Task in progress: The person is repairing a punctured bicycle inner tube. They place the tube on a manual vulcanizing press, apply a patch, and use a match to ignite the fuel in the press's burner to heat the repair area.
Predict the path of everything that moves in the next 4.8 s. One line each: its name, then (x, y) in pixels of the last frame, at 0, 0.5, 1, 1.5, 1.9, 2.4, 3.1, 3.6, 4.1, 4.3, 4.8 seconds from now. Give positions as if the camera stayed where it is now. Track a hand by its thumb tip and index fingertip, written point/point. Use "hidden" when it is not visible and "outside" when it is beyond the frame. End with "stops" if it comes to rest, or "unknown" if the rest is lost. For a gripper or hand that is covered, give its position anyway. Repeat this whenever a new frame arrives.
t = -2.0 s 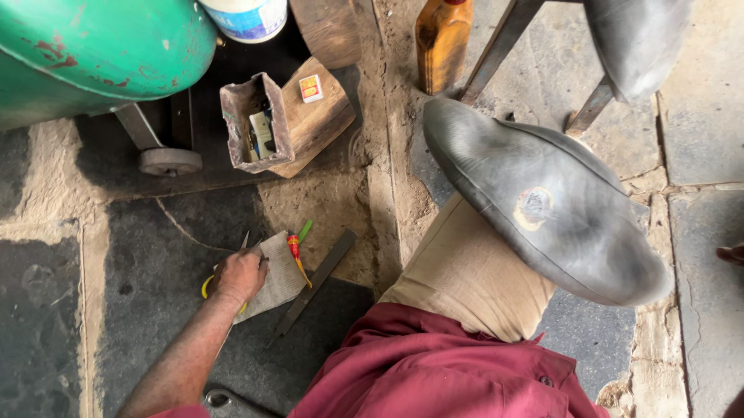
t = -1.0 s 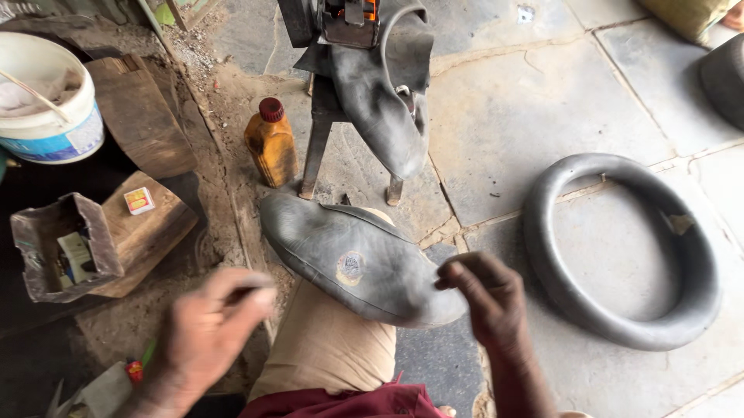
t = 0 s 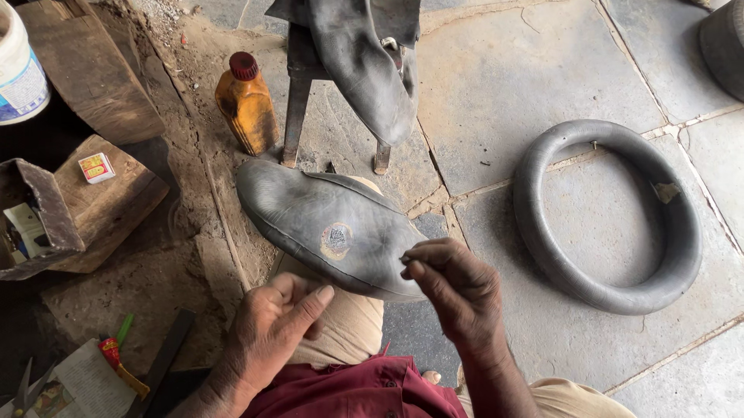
deflated grey inner tube: (331, 232) (319, 227) (315, 228) (311, 228) (311, 229) (316, 230) (328, 222) (337, 217) (385, 201) (420, 222) (472, 250)
small black rubber patch: (406, 259) (342, 248) (336, 248) (332, 246) (329, 250) (332, 247) (336, 239) (330, 228) (384, 249) (402, 256) (440, 270)
left hand: (328, 291)/(326, 300) (335, 268)/(329, 287) (332, 271)/(327, 287) (330, 270)/(323, 291) (331, 269)/(324, 290) (333, 269)/(329, 287) (333, 243)/(336, 261) (331, 233)/(332, 240) (393, 192)/(388, 180) (438, 238)/(435, 219) (461, 274)/(470, 257)
right hand: (413, 271)/(408, 260) (359, 251)/(358, 246) (347, 256)/(348, 249) (344, 256)/(346, 248) (337, 252)/(340, 245) (353, 248)/(355, 234) (358, 263)/(350, 242) (366, 248)/(365, 228) (508, 243)/(509, 230) (533, 255)/(524, 248) (526, 266)/(501, 269)

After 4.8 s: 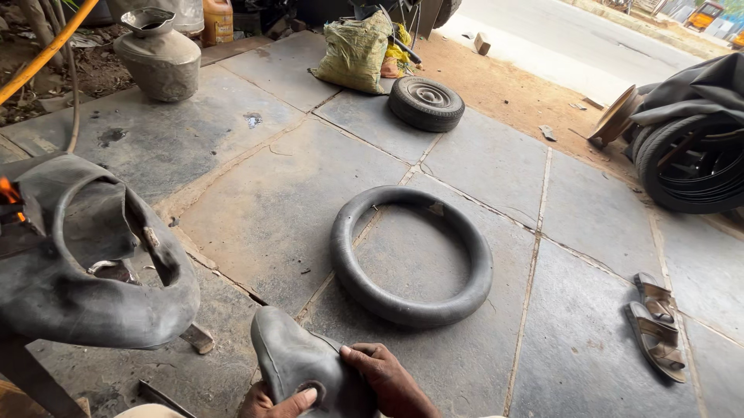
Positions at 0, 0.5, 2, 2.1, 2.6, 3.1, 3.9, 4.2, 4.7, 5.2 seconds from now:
deflated grey inner tube: (302, 366) (312, 346) (335, 351) (341, 344) (346, 342) (330, 365) (336, 367) stops
small black rubber patch: (310, 392) hidden outside stops
grey inner tube with metal valve stem: (93, 255) (93, 255) (93, 255) (93, 255) (93, 255) (93, 255) (93, 255) (93, 255) (95, 248) (111, 242)
left hand: (309, 395)/(313, 367) (302, 390)/(302, 372) outside outside outside outside outside (86, 289)/(73, 269) (148, 328)/(128, 257) (167, 310)/(142, 249)
right hand: (341, 350)/(330, 366) (343, 353)/(341, 364) (286, 409)/(291, 376) (288, 406)/(290, 375) (296, 401)/(296, 377) outside/(293, 410) (299, 410)/(303, 402) outside (171, 305)/(188, 290) (170, 272)/(163, 248)

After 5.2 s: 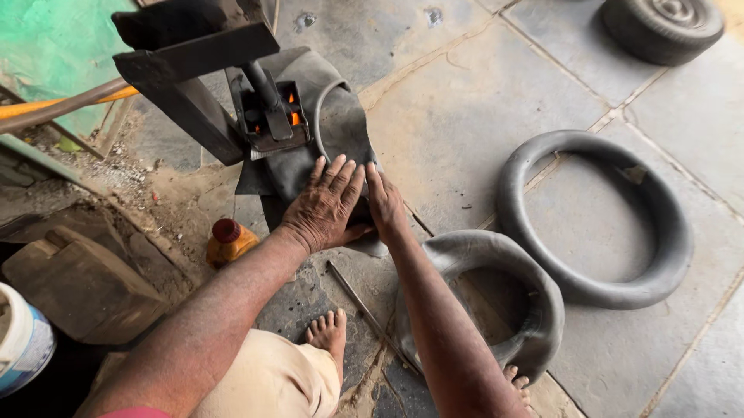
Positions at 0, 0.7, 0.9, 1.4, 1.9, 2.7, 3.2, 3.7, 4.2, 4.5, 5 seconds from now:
grey inner tube with metal valve stem: (320, 145) (299, 160) (298, 162) (347, 193) (377, 190) (381, 186) (370, 178) (370, 180) (370, 178) (365, 181) (359, 192)
left hand: (370, 230)/(359, 166) (278, 211)/(248, 229) (288, 206)/(263, 217) (330, 266)/(289, 252) (430, 268)/(420, 208) (412, 263)/(421, 208) (407, 251)/(414, 206) (406, 249)/(414, 206) (406, 254)/(413, 208) (411, 256)/(411, 202) (405, 231)/(391, 225)
right hand: (369, 190)/(367, 164) (357, 172)/(357, 185) (357, 174)/(358, 190) (408, 202)/(405, 214) (416, 220)/(412, 217) (381, 237)/(405, 202) (401, 257)/(421, 227) (405, 256)/(423, 231) (407, 260)/(423, 234) (408, 263)/(421, 239) (521, 408)/(518, 358)

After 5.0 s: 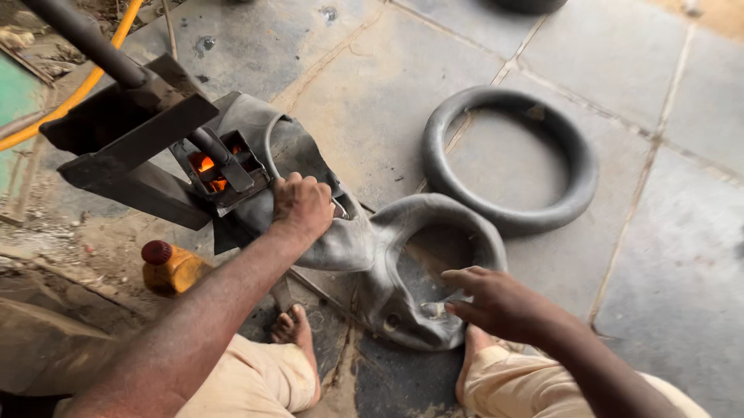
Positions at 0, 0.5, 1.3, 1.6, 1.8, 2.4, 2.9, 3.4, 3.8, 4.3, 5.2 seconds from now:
grey inner tube with metal valve stem: (296, 186) (304, 180) (311, 183) (300, 181) (299, 179) (302, 180) (292, 183) (299, 184) (298, 182) (302, 184) (289, 185)
left hand: (333, 203)/(319, 200) (328, 207)/(317, 195) (318, 222)/(324, 213) (305, 229)/(311, 221) (306, 233)/(310, 224) (311, 226)/(315, 220) (316, 213)/(319, 209) (322, 212)/(323, 210) (323, 211)/(324, 209) (327, 207)/(325, 209) (324, 202)/(318, 207)
right hand: (450, 315)/(445, 278) (460, 354)/(450, 316) (462, 348)/(451, 318) (463, 349)/(455, 313) (466, 351)/(458, 317) (467, 353)/(457, 319) (463, 352)/(454, 316) (465, 357)/(456, 319) (464, 359)/(456, 322) (461, 358)/(453, 324) (450, 368)/(441, 333)

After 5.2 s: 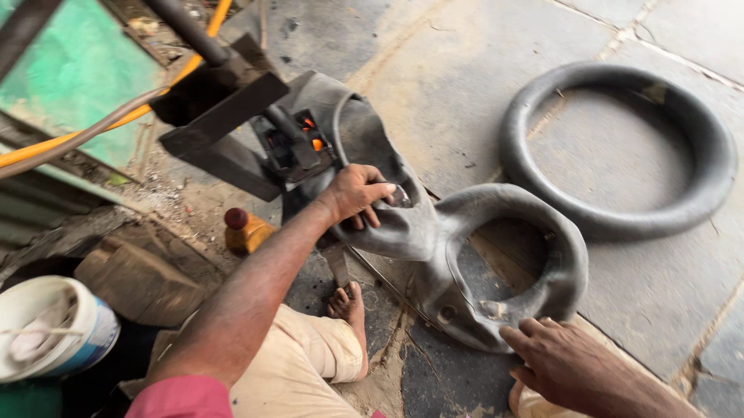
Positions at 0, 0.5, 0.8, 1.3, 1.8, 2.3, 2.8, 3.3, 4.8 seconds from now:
right hand: (515, 376)/(508, 337) (516, 359)/(504, 329) (514, 354)/(501, 329) (517, 366)/(506, 331) (521, 374)/(509, 333) (523, 378)/(504, 336) (518, 370)/(507, 333) (512, 346)/(505, 330) (519, 355)/(506, 334)

